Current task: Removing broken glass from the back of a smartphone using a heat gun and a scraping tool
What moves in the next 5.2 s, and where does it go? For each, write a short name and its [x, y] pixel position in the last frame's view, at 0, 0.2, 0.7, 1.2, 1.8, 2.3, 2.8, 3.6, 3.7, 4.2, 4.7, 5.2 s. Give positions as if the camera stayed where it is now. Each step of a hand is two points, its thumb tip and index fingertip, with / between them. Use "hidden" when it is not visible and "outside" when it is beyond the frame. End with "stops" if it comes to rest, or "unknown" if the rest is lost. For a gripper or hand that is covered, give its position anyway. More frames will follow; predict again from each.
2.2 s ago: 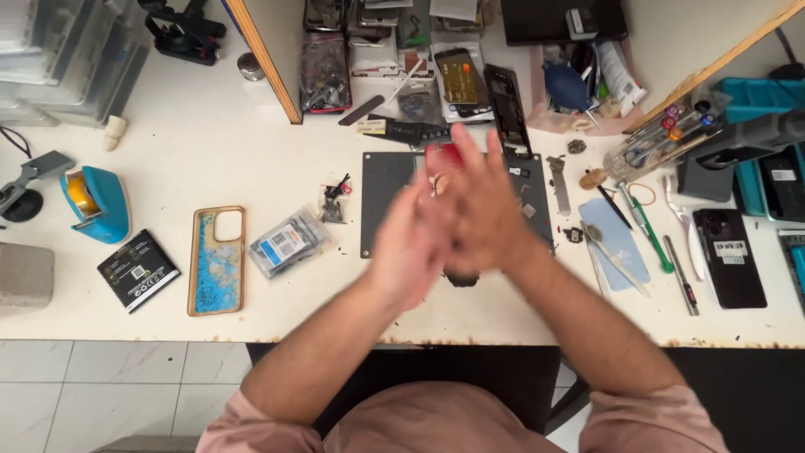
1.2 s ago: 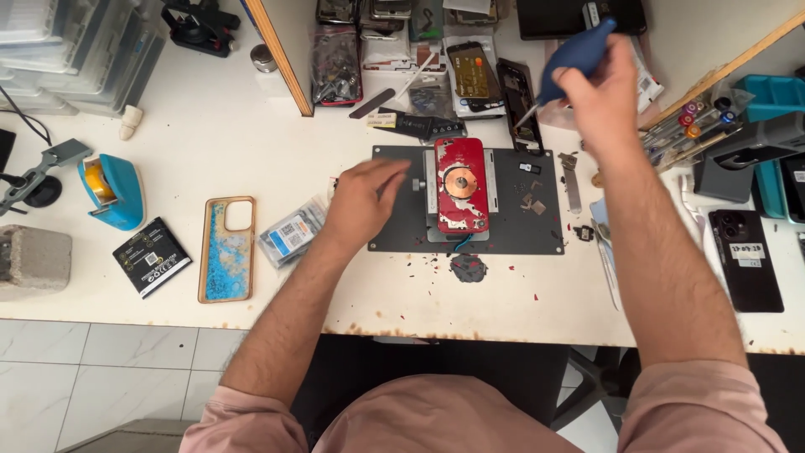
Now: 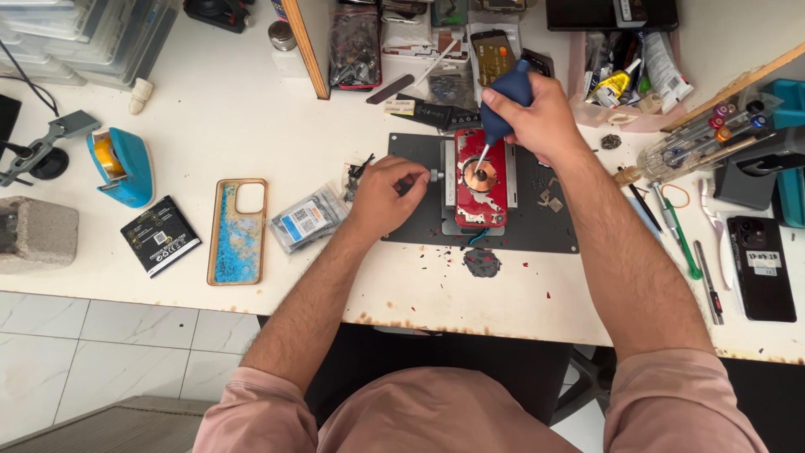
blue rubber air blower: [506, 98] [503, 109] [526, 121] [726, 197] [711, 218] [717, 228] stops
metal scalpel: [630, 268] [630, 268] [630, 268] [630, 268] [630, 268] [630, 268] [631, 249] [549, 194] [539, 189] [493, 173] stops
left hand: [425, 176]/[427, 178] [425, 176]/[428, 178] [428, 178]/[433, 170] stops
right hand: [485, 91]/[496, 92] [481, 104]/[492, 103] [501, 118]/[516, 114] [687, 218]/[731, 171] [687, 227]/[722, 230] [647, 262]/[646, 261] [633, 283]/[637, 291] [559, 217]/[552, 208] [546, 206]/[541, 196] [508, 194]/[500, 181] stops

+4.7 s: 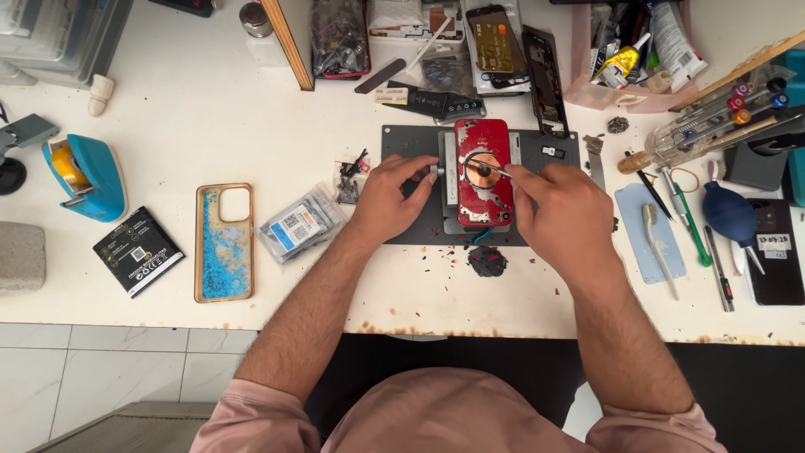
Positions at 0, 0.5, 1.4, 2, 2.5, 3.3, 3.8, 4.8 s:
metal scalpel: [503, 172] [502, 176] [502, 175] [501, 178] [508, 182] [563, 182] [566, 168] [538, 118]
left hand: [431, 177]/[435, 160] [431, 176]/[435, 161] [431, 176]/[435, 161] [452, 168]/[455, 159] [458, 166]/[460, 161] [465, 227]/[463, 222] [456, 251]/[454, 248] [450, 201]/[449, 195]
right hand: [522, 183]/[510, 172] [520, 188]/[510, 178] [516, 188]/[510, 175] [506, 180]/[506, 173] [513, 186]/[512, 180] [570, 188]/[568, 184] [550, 186]/[561, 202] [522, 157]/[545, 157]

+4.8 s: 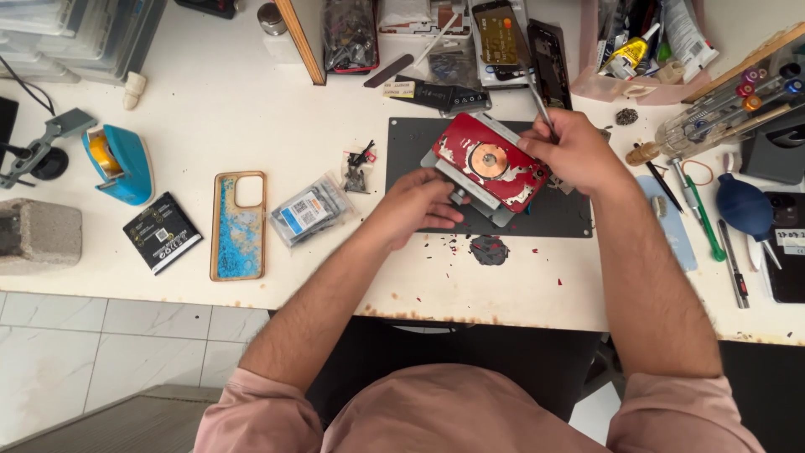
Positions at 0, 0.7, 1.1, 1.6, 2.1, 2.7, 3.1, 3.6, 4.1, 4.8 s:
metal scalpel: [541, 106] [532, 95] [573, 205] [534, 213] [529, 222] [473, 227] [525, 228] [530, 239] [545, 254] [514, 253]
left hand: [452, 186]/[453, 182] [438, 196]/[441, 198] [420, 196]/[425, 201] [393, 165]/[402, 154] [394, 167]/[404, 164] stops
right hand: [526, 146]/[548, 145] [547, 96]/[533, 130] [590, 218]/[581, 202] [551, 227]/[541, 215] [544, 236]/[537, 225] [490, 242]/[478, 230] [542, 241]/[532, 230] [541, 252]/[534, 243] [560, 271]/[553, 257] [526, 264]/[522, 254]

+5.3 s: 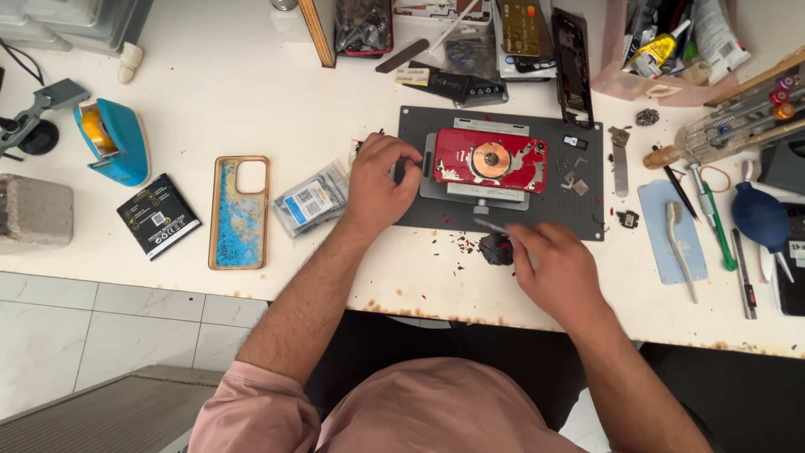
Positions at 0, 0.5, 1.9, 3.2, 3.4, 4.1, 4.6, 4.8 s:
metal scalpel: [501, 229] [498, 230] [555, 192] [546, 158] [523, 160] [516, 161] stops
left hand: [409, 158]/[419, 162] [411, 159]/[419, 162] [457, 201]/[445, 156] [464, 207]/[449, 138] stops
right hand: [516, 241]/[510, 229] [516, 244]/[506, 234] [520, 197]/[520, 223] [542, 154]/[534, 139] [540, 166]/[534, 156] [528, 167]/[521, 160] stops

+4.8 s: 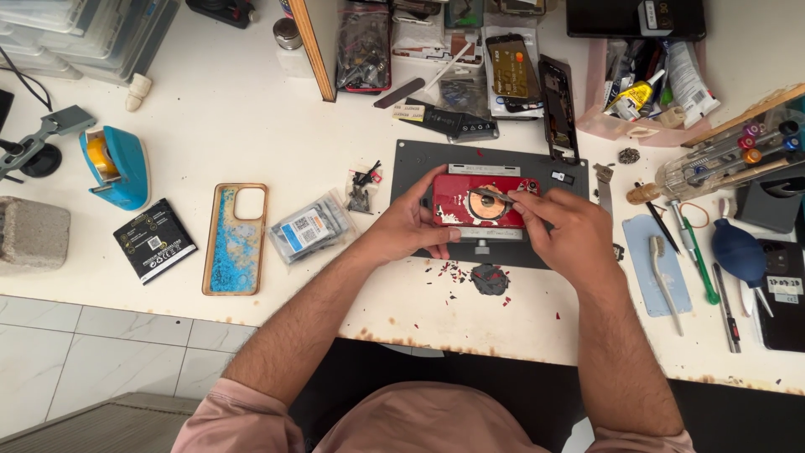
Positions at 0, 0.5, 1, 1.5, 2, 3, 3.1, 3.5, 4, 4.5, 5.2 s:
right hand: [518, 201]/[513, 199] [515, 203]/[510, 200] [514, 205]/[508, 202] [518, 203]/[512, 201] [527, 199]/[523, 193] [530, 202]/[525, 196] stops

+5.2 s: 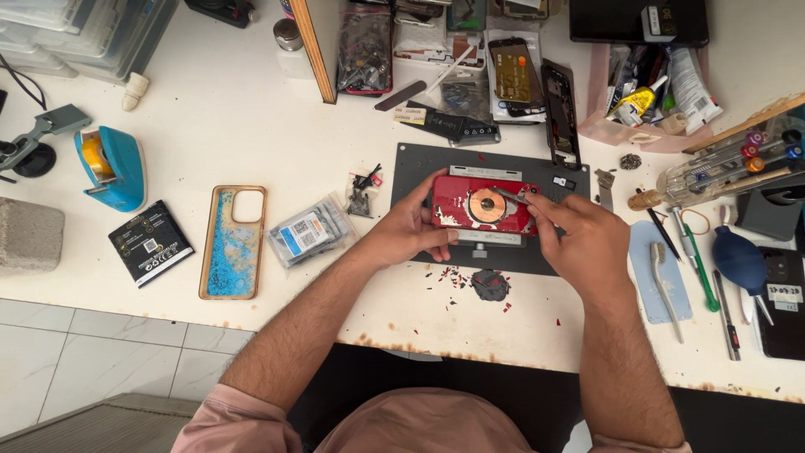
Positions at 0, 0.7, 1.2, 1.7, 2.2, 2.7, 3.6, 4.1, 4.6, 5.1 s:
metal scalpel: [523, 200] [522, 197] [547, 203] [558, 295] [543, 229] [511, 204] [508, 203] stops
right hand: [537, 206]/[532, 198] [536, 203]/[531, 197] [555, 207]/[548, 198] [569, 296]/[561, 303] [554, 237]/[554, 229] [522, 208]/[516, 200] [519, 207]/[513, 203] [518, 207]/[512, 203] stops

